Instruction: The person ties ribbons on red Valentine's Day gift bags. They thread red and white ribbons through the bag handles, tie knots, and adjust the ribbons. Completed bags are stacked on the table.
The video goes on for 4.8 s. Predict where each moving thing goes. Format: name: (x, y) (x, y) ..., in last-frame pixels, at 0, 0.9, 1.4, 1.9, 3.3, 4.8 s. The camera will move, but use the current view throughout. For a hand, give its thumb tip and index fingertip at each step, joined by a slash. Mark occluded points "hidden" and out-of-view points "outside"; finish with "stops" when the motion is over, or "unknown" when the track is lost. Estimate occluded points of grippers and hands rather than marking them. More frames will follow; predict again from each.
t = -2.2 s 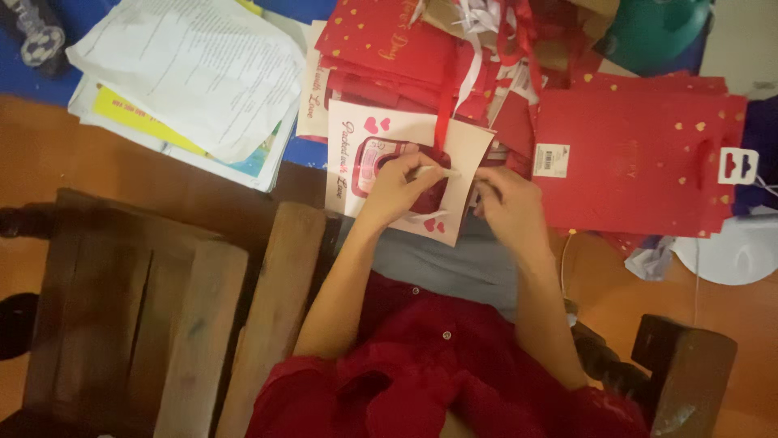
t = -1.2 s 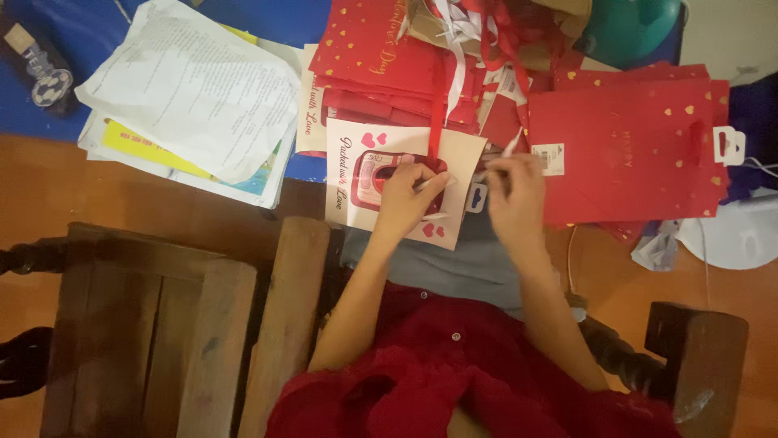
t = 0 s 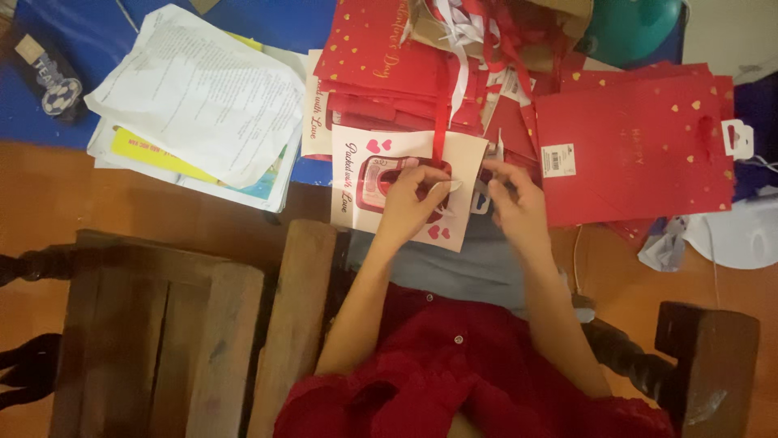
cream and red 'Packed with Love' gift bag: (404, 189) (400, 188) (404, 190) (407, 191) (425, 225) (413, 180)
white ribbon: (455, 186) (442, 191) (446, 193) (470, 190) (464, 178) hidden
left hand: (448, 186)/(445, 179) (459, 216)/(439, 184) (452, 205)/(435, 192) (462, 211)/(451, 194) (438, 220)/(433, 217) (487, 214)/(462, 189)
right hand: (493, 187)/(488, 170) (462, 201)/(462, 195) (475, 193)/(481, 180) (489, 184)/(489, 183) (487, 215)/(483, 168) (484, 124)/(483, 113)

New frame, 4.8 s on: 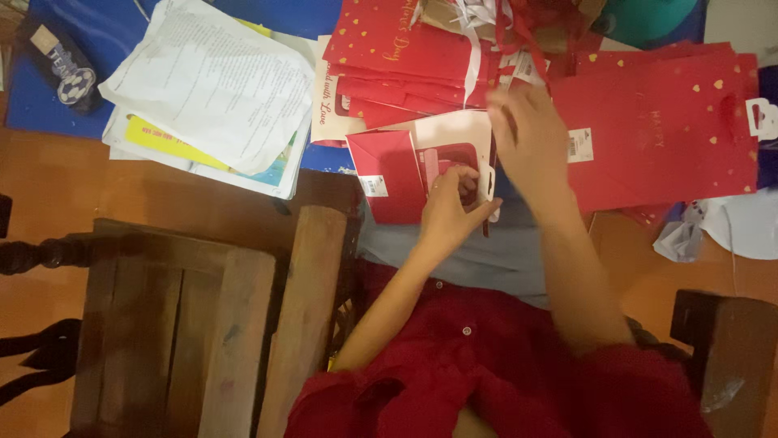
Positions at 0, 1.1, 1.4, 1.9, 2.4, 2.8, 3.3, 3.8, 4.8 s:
white ribbon: (473, 66) (549, 202) (489, 199) (480, 203) (484, 211) (474, 192) (453, 188) (468, 201) (479, 202)
left hand: (498, 202)/(473, 177) (470, 194)/(468, 179) (461, 193)/(463, 185) (470, 215)/(474, 194) (463, 210)/(464, 205) (466, 195)/(467, 189) (447, 187)/(450, 162) (485, 205)/(480, 190) (473, 204)/(473, 193)
right hand: (495, 109)/(495, 98) (525, 200)/(536, 194) (484, 201)/(489, 196) (483, 208)/(487, 202) (480, 220)/(486, 207) (482, 184)/(487, 186) stops

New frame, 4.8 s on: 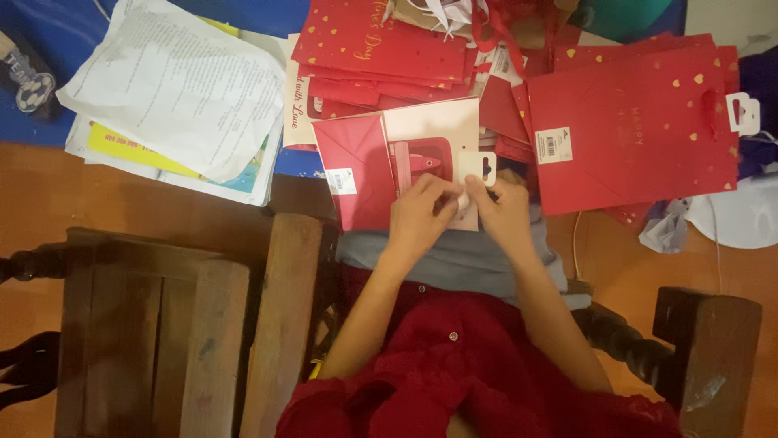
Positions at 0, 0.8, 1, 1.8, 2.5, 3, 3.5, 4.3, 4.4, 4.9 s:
cream and red 'Packed with Love' gift bag: (401, 165) (400, 162) (399, 162) (399, 165) (398, 174) (403, 182) stops
white ribbon: (463, 201) (422, 236) (414, 253) (437, 211) (437, 218) (433, 225) (437, 225) (485, 160) (485, 162) (491, 164)
left hand: (456, 203)/(456, 192) (412, 247)/(404, 243) (382, 311)/(365, 314) (442, 161)/(442, 156) (446, 167)/(446, 162) (451, 177)/(450, 174) (465, 173)/(453, 174) stops
right hand: (470, 178)/(473, 188) (467, 178)/(474, 185) (468, 178)/(471, 186) (468, 179)/(473, 167) (466, 197)/(470, 167) (478, 225)/(464, 182) (472, 176)/(472, 170) stops

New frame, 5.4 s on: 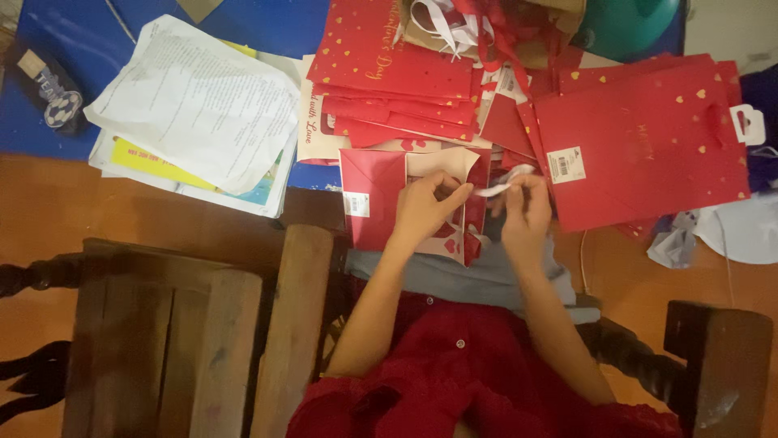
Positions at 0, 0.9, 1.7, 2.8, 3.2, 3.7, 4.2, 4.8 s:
cream and red 'Packed with Love' gift bag: (410, 201) (408, 205) (436, 208) (629, 146) stops
red Valentine's gift bag with gold hearts: (389, 49) (389, 49) (389, 49) (389, 49) (389, 49) (389, 44) (384, 72) (401, 143)
white ribbon: (501, 184) (469, 193) (468, 207) hidden hidden hidden hidden hidden
left hand: (470, 187)/(457, 193) (469, 193)/(452, 202) (455, 197)/(441, 217) (498, 203)/(500, 194) (474, 96)/(450, 55) (476, 91)/(451, 79) (439, 119)/(439, 122) (471, 204)/(453, 152)
right hand: (515, 185)/(511, 185) (473, 208)/(470, 202) (519, 257)/(523, 217) (690, 193)/(764, 172) (519, 197)/(525, 170) (494, 207)/(517, 166) (498, 201)/(519, 157) (501, 200)/(525, 155)

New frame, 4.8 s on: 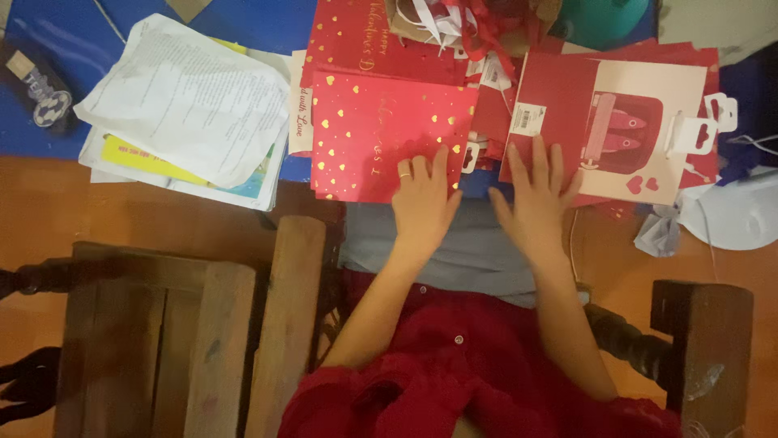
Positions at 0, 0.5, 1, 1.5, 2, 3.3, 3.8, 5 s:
red ribbon: hidden hidden hidden (474, 58) (497, 104) (475, 140) (519, 137) (466, 205)
left hand: (461, 197)/(442, 146) (451, 182)/(437, 153) (435, 184)/(431, 159) (427, 192)/(430, 157) (439, 185)/(425, 180) (464, 195)/(458, 198) (470, 197)/(477, 199) (462, 202)/(461, 213)
right hand: (491, 193)/(512, 148) (474, 69)/(487, 25) (465, 88)/(468, 94) (475, 92)/(474, 71) (545, 163)/(535, 151) (475, 203)/(473, 179) (536, 181)/(543, 147) (471, 213)/(475, 205)

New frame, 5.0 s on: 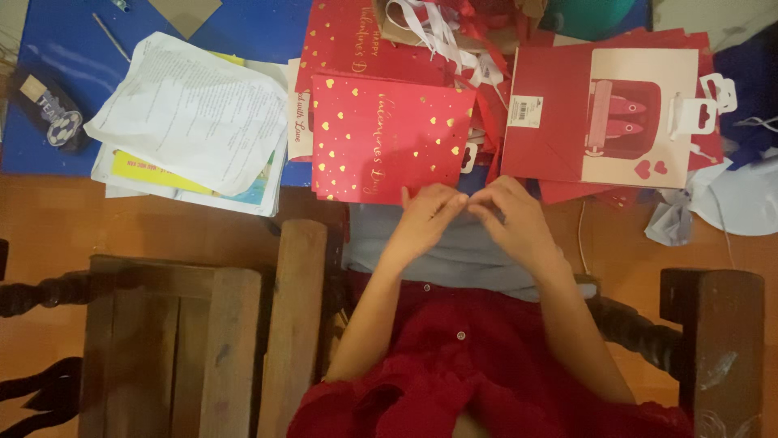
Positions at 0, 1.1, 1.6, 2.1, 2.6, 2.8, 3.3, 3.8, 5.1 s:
red ribbon: (468, 202) (449, 174) (436, 178) (442, 179) (430, 186) (431, 187) (447, 191) (441, 192) (412, 166)
left hand: (463, 199)/(463, 210) (433, 180)/(425, 172) (428, 181)/(420, 178) (437, 189)/(427, 174) (422, 185)/(423, 178) (427, 186)/(427, 183) (443, 190)/(436, 183) (430, 189)/(430, 183) (436, 183)/(429, 169)
right hand: (473, 209)/(476, 201) (455, 176)/(458, 171) (441, 181)/(445, 176) (453, 172)/(460, 167) (436, 184)/(441, 182) (438, 187)/(440, 184) (452, 187)/(453, 182) stops

